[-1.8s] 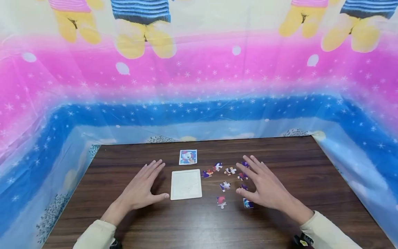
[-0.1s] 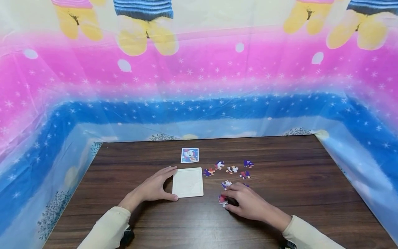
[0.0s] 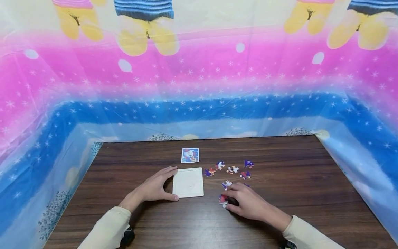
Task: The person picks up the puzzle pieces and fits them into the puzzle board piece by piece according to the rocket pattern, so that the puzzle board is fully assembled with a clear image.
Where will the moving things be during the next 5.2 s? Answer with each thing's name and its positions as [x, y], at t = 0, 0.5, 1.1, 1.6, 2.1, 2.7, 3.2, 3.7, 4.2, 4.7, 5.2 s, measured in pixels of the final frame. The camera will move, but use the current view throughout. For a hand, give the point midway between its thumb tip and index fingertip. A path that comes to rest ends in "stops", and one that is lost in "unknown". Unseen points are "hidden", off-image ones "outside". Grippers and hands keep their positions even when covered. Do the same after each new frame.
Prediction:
red and white puzzle piece: [223, 201] [222, 202] [214, 183] [203, 174] [189, 173] [182, 175] stops
right hand: [219, 196] [218, 197] [210, 181] [200, 172] [187, 170] [181, 172] [179, 172] [179, 172] [185, 166] [206, 157] [217, 159]

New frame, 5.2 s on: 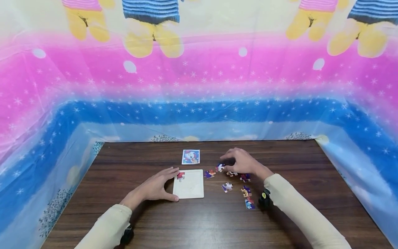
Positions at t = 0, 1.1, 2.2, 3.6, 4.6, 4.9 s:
white and navy puzzle piece: [220, 167] [220, 166] [201, 164] [189, 174] stops
right hand: [217, 161] [216, 163] [199, 163] [187, 172] [186, 172] [191, 168]

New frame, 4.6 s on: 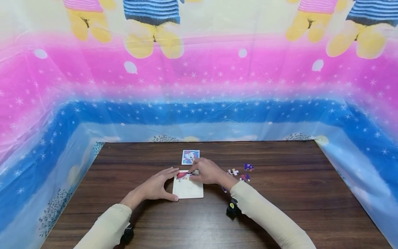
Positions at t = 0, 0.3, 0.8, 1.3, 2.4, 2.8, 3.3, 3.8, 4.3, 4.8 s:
dark purple puzzle piece: [249, 167] [249, 167] [249, 167] hidden [248, 166] [248, 166] [246, 166] [246, 163] [230, 164] [207, 168]
right hand: [186, 173] [191, 168] [212, 164] [232, 159] [241, 165] [243, 162] [242, 163] [241, 160] [226, 161] [204, 166]

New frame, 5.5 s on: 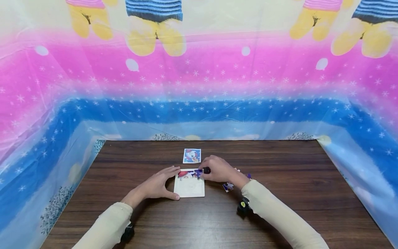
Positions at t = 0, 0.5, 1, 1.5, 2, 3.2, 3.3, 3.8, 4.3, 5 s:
white and lavender puzzle piece: [228, 187] [228, 187] [228, 187] [228, 187] [228, 187] [228, 186] [228, 186] [228, 186] [215, 181] [194, 179]
right hand: [195, 171] [194, 171] [194, 172] [194, 171] [208, 168] [223, 183] [223, 183] [223, 183] [212, 179] [192, 177]

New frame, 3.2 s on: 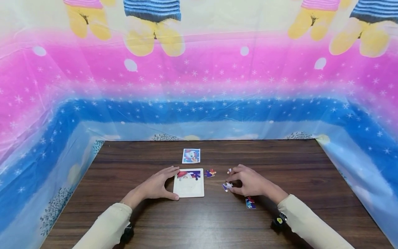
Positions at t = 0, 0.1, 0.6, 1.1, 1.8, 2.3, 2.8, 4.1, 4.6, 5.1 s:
white and lavender puzzle piece: [228, 186] [228, 186] [227, 186] [214, 181] [193, 179] [183, 180] stops
right hand: [223, 182] [222, 183] [222, 183] [211, 178] [191, 177] [181, 178] [179, 179] [179, 179] [198, 171] [220, 166]

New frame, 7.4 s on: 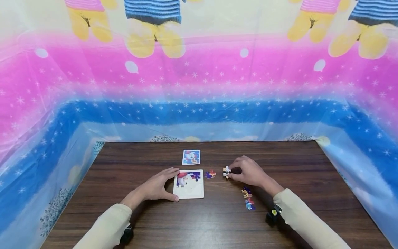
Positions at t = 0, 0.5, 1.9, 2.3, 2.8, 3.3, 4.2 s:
white, black and orange puzzle piece: [227, 172] [207, 177] [189, 181] stops
right hand: [223, 171] [204, 175] [186, 179] [185, 180] [186, 180] [206, 174] [240, 174]

